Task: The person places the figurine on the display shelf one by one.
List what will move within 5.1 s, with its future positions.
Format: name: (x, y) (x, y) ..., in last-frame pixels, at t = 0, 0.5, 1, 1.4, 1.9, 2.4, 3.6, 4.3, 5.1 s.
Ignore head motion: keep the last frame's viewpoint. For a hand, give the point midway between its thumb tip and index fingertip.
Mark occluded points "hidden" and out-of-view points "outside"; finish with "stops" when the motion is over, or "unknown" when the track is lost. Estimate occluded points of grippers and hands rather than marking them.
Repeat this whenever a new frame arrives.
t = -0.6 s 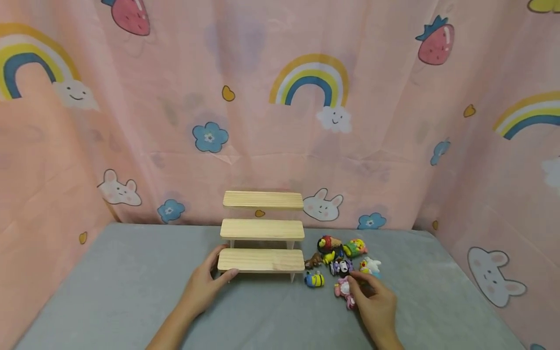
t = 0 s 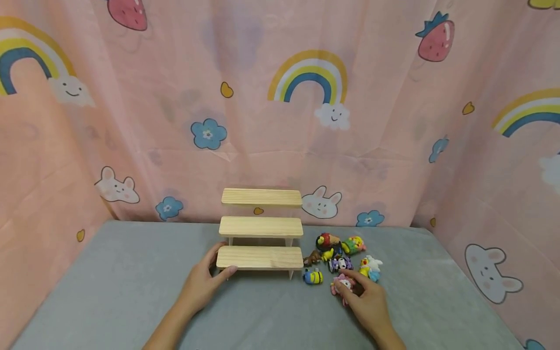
pink figurine: (342, 288) (344, 288) (346, 286) (346, 285) (342, 283) (332, 267) (284, 247) (287, 248) (292, 249)
right hand: (344, 274) (348, 276) (349, 275) (349, 274) (345, 272) (336, 260) (294, 243) (297, 245) (302, 245)

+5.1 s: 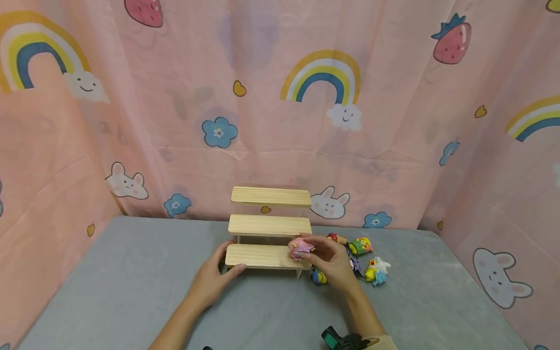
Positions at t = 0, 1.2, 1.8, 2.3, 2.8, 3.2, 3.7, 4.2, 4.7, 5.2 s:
right hand: (311, 245) (310, 247) (320, 242) (331, 239) (336, 244) (336, 252) (336, 261) (331, 267) (327, 272) (327, 273)

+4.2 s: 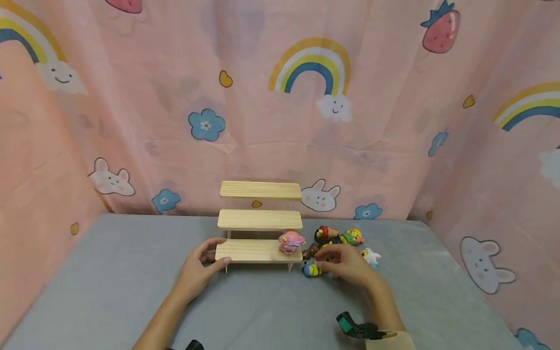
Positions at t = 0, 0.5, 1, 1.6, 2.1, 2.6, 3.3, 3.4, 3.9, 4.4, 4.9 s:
right hand: (322, 260) (319, 265) (318, 266) (318, 265) (317, 261) (311, 264) (310, 267) (310, 268) (306, 272) (307, 270) (309, 268)

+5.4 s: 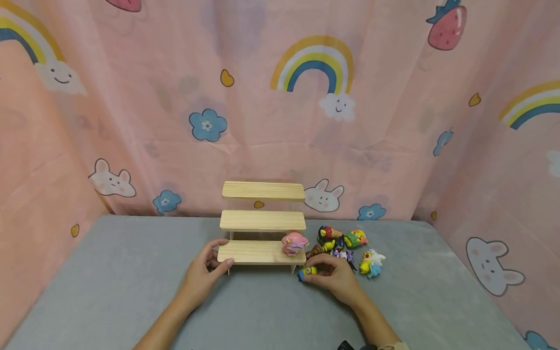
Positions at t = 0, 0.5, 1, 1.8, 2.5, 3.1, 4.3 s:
yellow and blue minion figurine: (307, 273) (311, 272) (309, 271) (309, 269) (310, 267) (310, 268) (271, 250)
right hand: (313, 270) (315, 268) (316, 267) (316, 266) (318, 266) (319, 265) (278, 248)

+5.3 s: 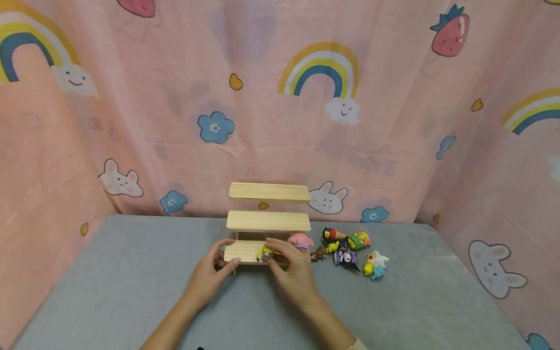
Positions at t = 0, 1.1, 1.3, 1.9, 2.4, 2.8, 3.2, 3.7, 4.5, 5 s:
yellow and blue minion figurine: (266, 254) (267, 249) (266, 249) (267, 248) (267, 248) (267, 247) (271, 245) (282, 242) stops
right hand: (273, 251) (274, 246) (274, 246) (274, 245) (275, 245) (275, 244) (280, 241) (296, 231) (284, 246) (286, 247)

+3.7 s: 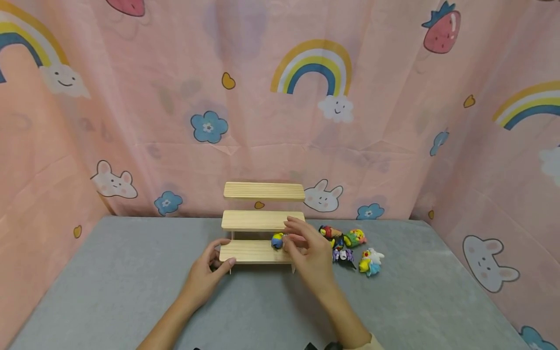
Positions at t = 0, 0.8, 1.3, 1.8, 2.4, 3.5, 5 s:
yellow and blue minion figurine: (277, 241) (278, 238) (277, 239) (277, 239) (278, 240) (271, 241) (263, 249)
right hand: (291, 230) (280, 245) (281, 246) (281, 248) (284, 246) (278, 251) (265, 247)

